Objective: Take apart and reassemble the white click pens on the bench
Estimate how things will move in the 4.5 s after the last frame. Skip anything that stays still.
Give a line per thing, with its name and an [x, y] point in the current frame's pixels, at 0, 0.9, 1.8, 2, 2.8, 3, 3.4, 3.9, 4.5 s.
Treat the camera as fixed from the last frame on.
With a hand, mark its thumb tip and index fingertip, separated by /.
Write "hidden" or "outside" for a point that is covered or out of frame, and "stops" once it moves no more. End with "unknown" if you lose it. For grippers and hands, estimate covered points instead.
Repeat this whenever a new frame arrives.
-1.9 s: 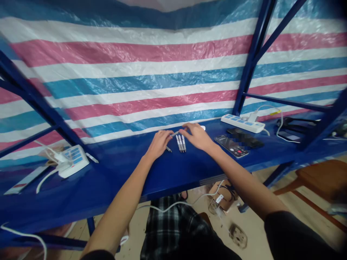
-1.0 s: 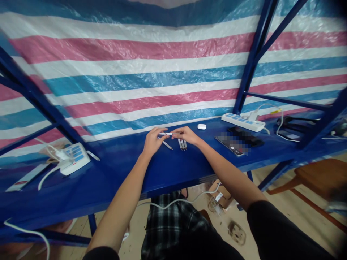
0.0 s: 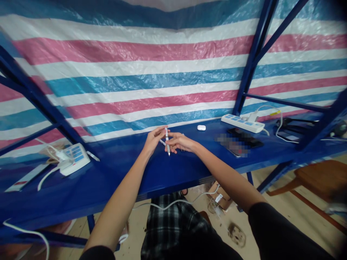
white click pen: [168, 142] [174, 145] stops
white click pen: [163, 143] [164, 135] [168, 136] [167, 135] [167, 136] [167, 136] [166, 137] [165, 137] [157, 137]
left hand: [166, 131]/[167, 126] [165, 136]/[167, 133] [169, 137]/[170, 136] [168, 137]/[169, 136] [168, 138]/[170, 135] [167, 137]/[169, 135] [167, 138]/[170, 135] [168, 139]/[170, 136] [163, 137]/[165, 136]
right hand: [166, 143]/[160, 137] [165, 133]/[167, 138] [170, 134]/[171, 138] [169, 136]/[169, 135] [169, 136]/[169, 134] [169, 137]/[169, 133] [169, 134]/[169, 134] [168, 134]/[170, 139] [173, 135]/[171, 133]

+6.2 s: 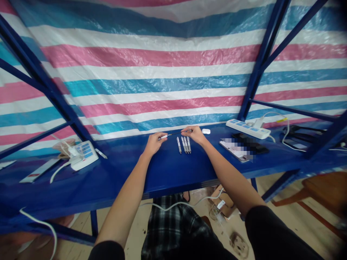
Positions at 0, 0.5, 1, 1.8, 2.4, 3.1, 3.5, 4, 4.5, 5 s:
white click pen: [164, 136] [168, 139] [165, 137] [166, 138] [172, 139] stops
left hand: [167, 138]/[168, 135] [172, 140]/[173, 137] [168, 138]/[170, 136] [169, 139]/[171, 137] [174, 141]/[173, 137] stops
right hand: [181, 133]/[181, 132] [176, 139]/[176, 139] [182, 135]/[179, 134] [180, 137]/[179, 135] [176, 140]/[174, 138] [174, 140]/[174, 140] [174, 139]/[173, 139] [173, 139]/[174, 140] [174, 138]/[175, 142] [175, 139]/[176, 143]

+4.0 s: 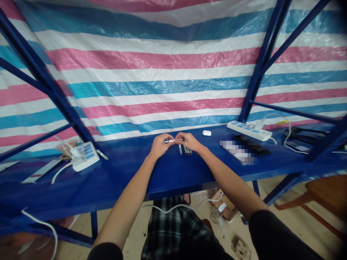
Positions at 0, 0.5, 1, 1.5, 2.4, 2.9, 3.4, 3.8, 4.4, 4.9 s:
white click pen: [172, 141] [172, 140] [173, 141] [175, 140] [178, 139] [175, 144] [178, 146] [181, 146] [175, 147] [175, 147]
white click pen: [185, 149] [185, 149] [185, 149] [185, 149] [185, 149] [185, 149] [185, 149] [185, 146] [179, 147] [179, 146]
white click pen: [188, 150] [188, 150] [188, 150] [188, 150] [188, 150] [188, 150] [188, 150] [187, 146] [181, 147] [181, 146]
white click pen: [190, 151] [190, 151] [190, 151] [190, 151] [190, 151] [190, 151] [190, 151] [190, 146] [183, 147] [183, 146]
left hand: [175, 142]/[174, 140] [175, 142]/[175, 139] [174, 142]/[175, 141] [175, 139]/[179, 139] [174, 137]/[174, 131] [177, 140]/[173, 132] [176, 143]/[177, 142] [181, 148]/[182, 142] [177, 147]/[175, 143] [176, 147]/[175, 142]
right hand: [174, 141]/[175, 141] [175, 140]/[176, 144] [175, 140]/[177, 145] [177, 132]/[174, 127] [174, 134]/[177, 125] [177, 130]/[179, 135] [187, 132]/[187, 131] [187, 140]/[190, 140] [179, 143]/[180, 140] [182, 141]/[181, 141]

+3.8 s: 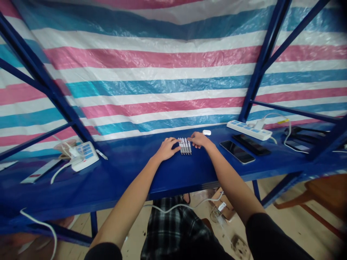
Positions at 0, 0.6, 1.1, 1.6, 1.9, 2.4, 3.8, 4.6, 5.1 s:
white click pen: [182, 146] [176, 147] stops
white click pen: [180, 146] [174, 146] stops
white click pen: [184, 146] [179, 147] stops
white click pen: [187, 146] [181, 146] stops
white click pen: [189, 146] [183, 147] [182, 146] [181, 145] [181, 145] [181, 145] [181, 135] [177, 140] [175, 139]
left hand: [181, 147]/[181, 141] [177, 146]/[175, 143] [175, 146]/[175, 142] [171, 138]/[171, 143] [157, 135]/[161, 134] [166, 135]/[157, 140] [171, 137]/[173, 127] [176, 142]/[178, 142] [176, 140]/[177, 142]
right hand: [187, 140]/[189, 140] [178, 143]/[179, 140] [182, 141]/[181, 141] [181, 139]/[182, 141] [180, 139]/[182, 142] [181, 138]/[183, 141] [181, 137]/[181, 139] [177, 136]/[180, 143] [176, 136]/[180, 144]

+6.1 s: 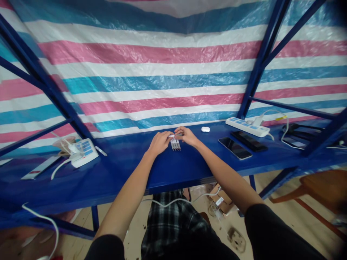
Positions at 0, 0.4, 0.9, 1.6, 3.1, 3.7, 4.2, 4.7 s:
white click pen: [174, 135] [174, 135] [173, 136] [163, 136] stops
left hand: [173, 137]/[175, 136] [172, 137]/[175, 135] [173, 138]/[173, 137] [168, 135]/[168, 136] [165, 134]/[169, 132] [166, 134]/[169, 131] [170, 137]/[172, 134] [168, 136]/[171, 134]
right hand: [174, 137]/[175, 133] [173, 136]/[175, 133] [175, 139]/[175, 134] [180, 130]/[180, 128] [181, 128]/[182, 130] [181, 129]/[182, 130] [179, 128]/[178, 130] [181, 133]/[181, 131]

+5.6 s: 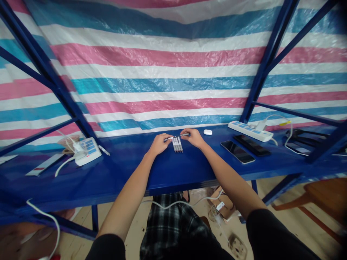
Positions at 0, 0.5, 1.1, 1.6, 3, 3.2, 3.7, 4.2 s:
white click pen: [169, 138] [171, 138] [174, 138] [175, 138] [174, 139] [171, 136] [173, 139] [178, 141]
left hand: [172, 139]/[175, 137] [174, 139]/[175, 137] [175, 140]/[174, 138] [175, 139]/[175, 139] [176, 141]/[174, 139] [172, 134]/[171, 132] [171, 131]/[171, 127] [168, 129]/[171, 125]
right hand: [182, 137]/[181, 135] [180, 139]/[179, 136] [177, 141]/[178, 138] [177, 139]/[176, 138] [176, 141]/[176, 141] [176, 138]/[177, 141] [173, 140]/[168, 136] [175, 138]/[172, 127]

